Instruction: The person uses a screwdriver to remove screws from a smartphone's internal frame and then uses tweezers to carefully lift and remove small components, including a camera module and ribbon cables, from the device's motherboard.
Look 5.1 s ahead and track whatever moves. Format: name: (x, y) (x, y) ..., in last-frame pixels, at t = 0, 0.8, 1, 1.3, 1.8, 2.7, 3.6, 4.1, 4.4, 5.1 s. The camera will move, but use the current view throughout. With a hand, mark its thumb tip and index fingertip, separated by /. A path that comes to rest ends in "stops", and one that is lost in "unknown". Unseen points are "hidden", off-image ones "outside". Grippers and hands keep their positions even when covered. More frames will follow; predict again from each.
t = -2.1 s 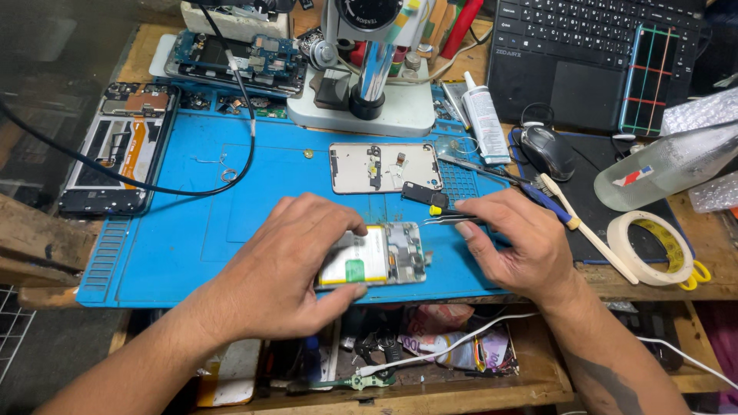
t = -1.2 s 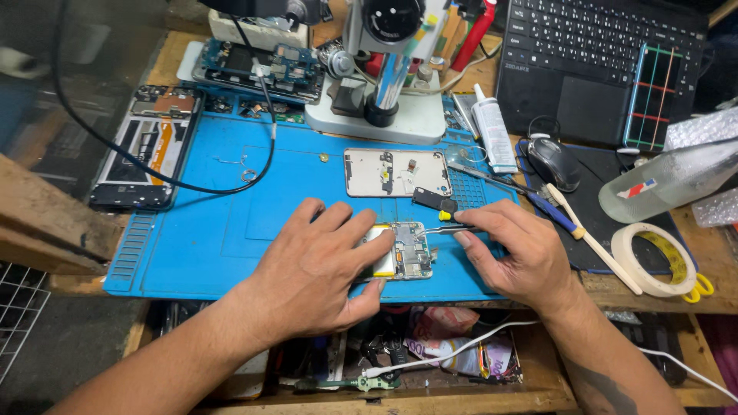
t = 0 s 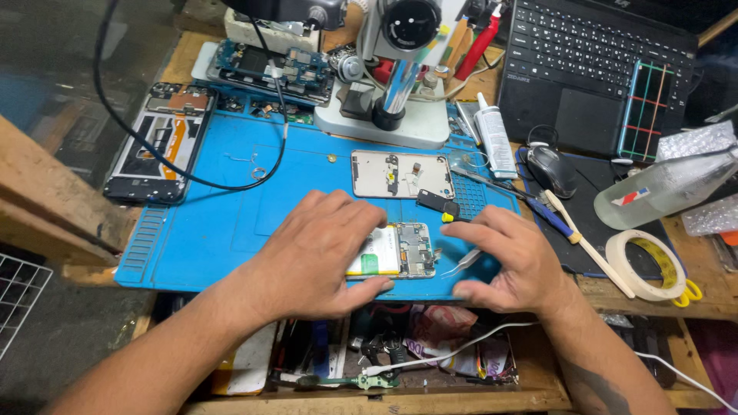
white phone battery with yellow edges: (370, 252) (369, 252) (371, 252) (371, 251) (369, 251) (385, 264) stops
curved metal tweezers: (468, 259) (423, 260) (425, 262) (456, 241) (463, 249) (453, 255) (448, 253) stops
left hand: (382, 285)/(378, 226) (379, 286)/(377, 228) (379, 284)/(376, 228) (381, 283)/(378, 224) (376, 280)/(385, 206) (392, 289)/(386, 238) (395, 288)/(384, 251) stops
right hand: (451, 293)/(451, 230) (423, 316)/(406, 233) (419, 315)/(405, 233) (448, 266)/(451, 217) (469, 255)/(470, 239) (463, 263)/(465, 245) (457, 262)/(462, 244) (454, 264)/(459, 246) stops

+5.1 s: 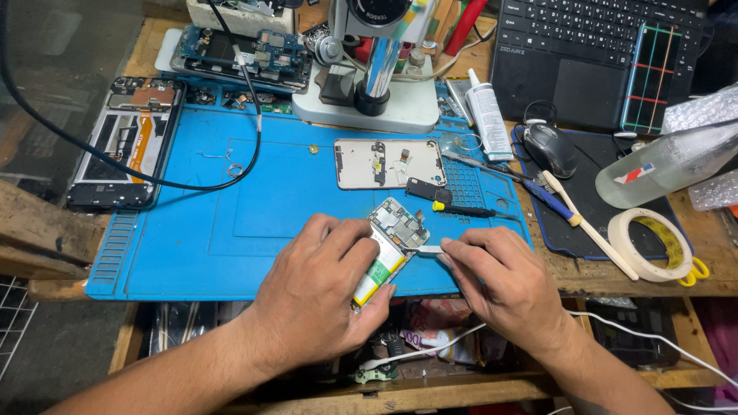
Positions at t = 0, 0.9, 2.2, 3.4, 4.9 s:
white phone battery with yellow edges: (376, 263) (378, 265) (380, 259) (362, 256) (364, 261)
curved metal tweezers: (436, 249) (433, 249) (458, 242) (439, 262) (436, 259)
left hand: (383, 293)/(374, 251) (384, 294)/(375, 250) (384, 294)/(394, 244) (369, 288)/(359, 210) (372, 287)/(357, 217)
right hand: (447, 264)/(447, 244) (443, 262)/(446, 242) (459, 247)/(471, 232) (444, 270)/(455, 253) (442, 271)/(452, 257)

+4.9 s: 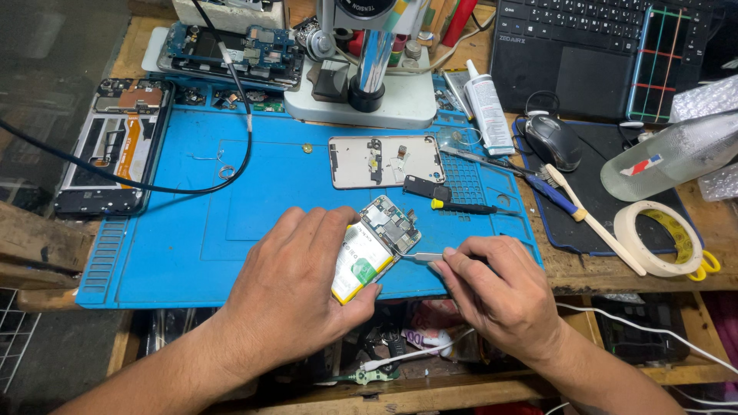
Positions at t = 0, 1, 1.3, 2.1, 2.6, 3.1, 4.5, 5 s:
opened smartphone with exposed motherboard: (372, 246) (370, 248) (370, 248) (371, 248) (381, 251) (370, 252) (356, 257) (362, 257)
white phone battery with yellow edges: (357, 262) (354, 253) (354, 253) (353, 250) (351, 246) (324, 244) (360, 252) (422, 135)
curved metal tweezers: (434, 257) (438, 266) (432, 264) (440, 267) (475, 232) (472, 230) (408, 240) (482, 122)
left hand: (367, 288)/(350, 217) (357, 287)/(357, 210) (360, 289)/(357, 210) (360, 284)/(349, 209) (357, 286)/(345, 200) (329, 291)/(331, 206) (322, 308)/(318, 200) (321, 312)/(324, 202)
right hand: (440, 270)/(449, 255) (441, 275)/(456, 255) (436, 281)/(445, 259) (444, 276)/(456, 260) (480, 238)/(498, 225) (478, 233)/(494, 221) (394, 287)/(387, 232) (450, 169)/(459, 121)

